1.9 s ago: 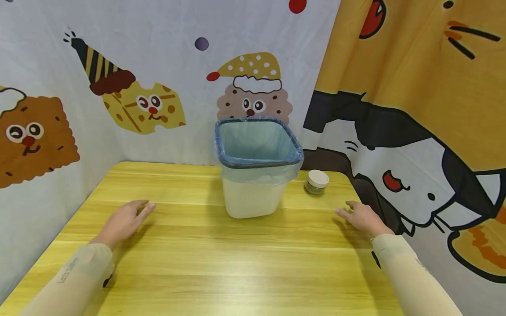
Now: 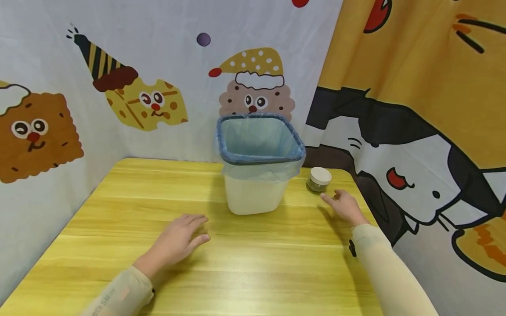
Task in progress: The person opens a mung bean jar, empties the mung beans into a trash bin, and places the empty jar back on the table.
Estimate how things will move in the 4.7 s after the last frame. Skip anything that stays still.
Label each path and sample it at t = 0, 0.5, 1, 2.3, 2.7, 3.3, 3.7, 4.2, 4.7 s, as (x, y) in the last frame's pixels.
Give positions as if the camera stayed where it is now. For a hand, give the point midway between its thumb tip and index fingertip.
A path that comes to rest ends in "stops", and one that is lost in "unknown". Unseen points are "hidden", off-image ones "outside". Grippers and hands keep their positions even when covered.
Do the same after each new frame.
small clear jar: (318, 183) (318, 183) (318, 183) (320, 182) (326, 177) (328, 176) (317, 189) (285, 209) (261, 229)
round white jar lid: (320, 174) (320, 174) (320, 174) (323, 175) (328, 169) (332, 163) (321, 174) (287, 195) (260, 213)
left hand: (209, 228) (223, 241) (229, 246) (229, 248) (231, 248) (231, 247) (233, 246) (234, 229) (249, 212)
right hand: (331, 193) (333, 185) (328, 179) (324, 180) (326, 174) (326, 170) (312, 184) (280, 205) (254, 223)

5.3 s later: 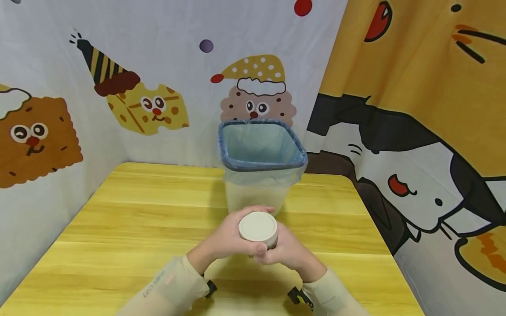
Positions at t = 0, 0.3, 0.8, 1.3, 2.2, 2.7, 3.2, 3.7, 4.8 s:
small clear jar: (259, 241) (262, 240) (261, 236) (261, 247) (262, 242) (263, 234) (263, 240) (263, 241) (273, 232)
round white jar lid: (258, 227) (258, 226) (259, 221) (259, 234) (259, 227) (257, 221) (260, 224) (258, 228) (240, 214)
left hand: (272, 228) (272, 228) (267, 222) (266, 229) (265, 226) (264, 223) (261, 223) (264, 227) (245, 215)
right hand: (252, 243) (252, 241) (253, 233) (251, 249) (250, 243) (251, 234) (253, 236) (252, 238) (264, 234)

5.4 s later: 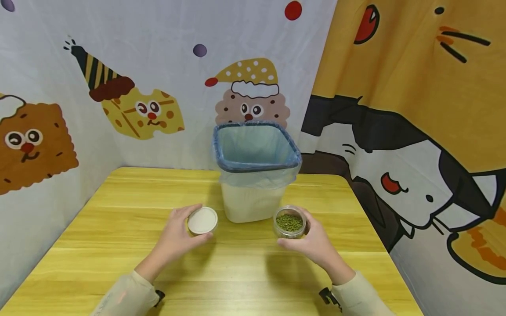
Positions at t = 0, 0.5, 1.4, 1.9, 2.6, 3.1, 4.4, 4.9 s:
small clear jar: (289, 223) (311, 223) (325, 223) (328, 223) (339, 204) (335, 159) (297, 124) (295, 124)
round white jar lid: (202, 220) (190, 223) (181, 227) (175, 221) (172, 219) stops
left hand: (207, 221) (194, 224) (183, 228) (176, 222) (209, 183) (243, 181) stops
right hand: (284, 224) (307, 223) (322, 222) (325, 221) (336, 202) (333, 158) (298, 126) (295, 125)

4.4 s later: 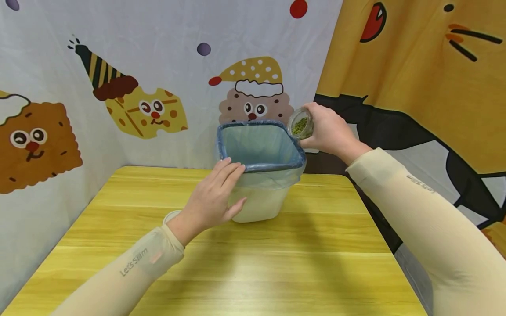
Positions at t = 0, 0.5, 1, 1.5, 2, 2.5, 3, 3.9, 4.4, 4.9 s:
small clear jar: (302, 124) (300, 123) (299, 122) (299, 119) (300, 116) (299, 114) (298, 113) (295, 113) (292, 113) (290, 113)
right hand: (302, 126) (300, 125) (301, 123) (301, 118) (301, 116) (301, 113) (300, 112) (295, 113) (292, 109) (286, 107)

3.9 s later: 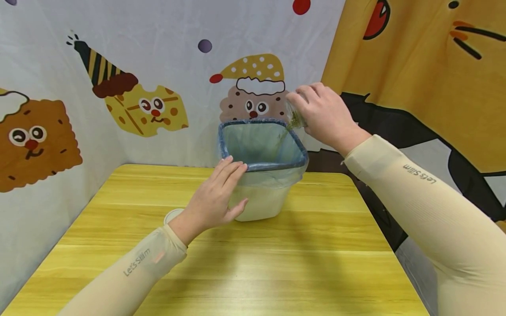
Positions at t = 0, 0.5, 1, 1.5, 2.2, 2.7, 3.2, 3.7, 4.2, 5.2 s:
small clear jar: (297, 111) (295, 111) (293, 111) (291, 116) (288, 123) (331, 140) (331, 204) (336, 221) (330, 231) (318, 236)
round white jar lid: (174, 216) (174, 216) (174, 216) (174, 216) (174, 216) (174, 216) (174, 216) (174, 216) (174, 216) (186, 219)
left hand: (247, 184) (247, 184) (247, 184) (247, 184) (247, 184) (247, 184) (246, 184) (225, 190) (193, 211) (188, 221)
right hand: (298, 111) (295, 107) (289, 106) (278, 127) (279, 128) (326, 141) (329, 203) (334, 220) (329, 232) (316, 237)

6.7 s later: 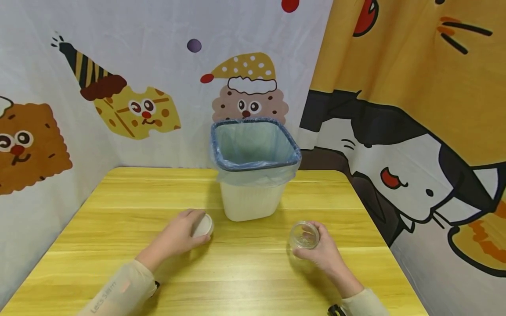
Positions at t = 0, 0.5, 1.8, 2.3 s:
small clear jar: (304, 237) (291, 239) (271, 245) (270, 246)
round white jar lid: (202, 226) (231, 240) (259, 242) (260, 242)
left hand: (207, 224) (238, 238) (267, 241) (265, 242)
right hand: (302, 239) (288, 242) (264, 248) (263, 248)

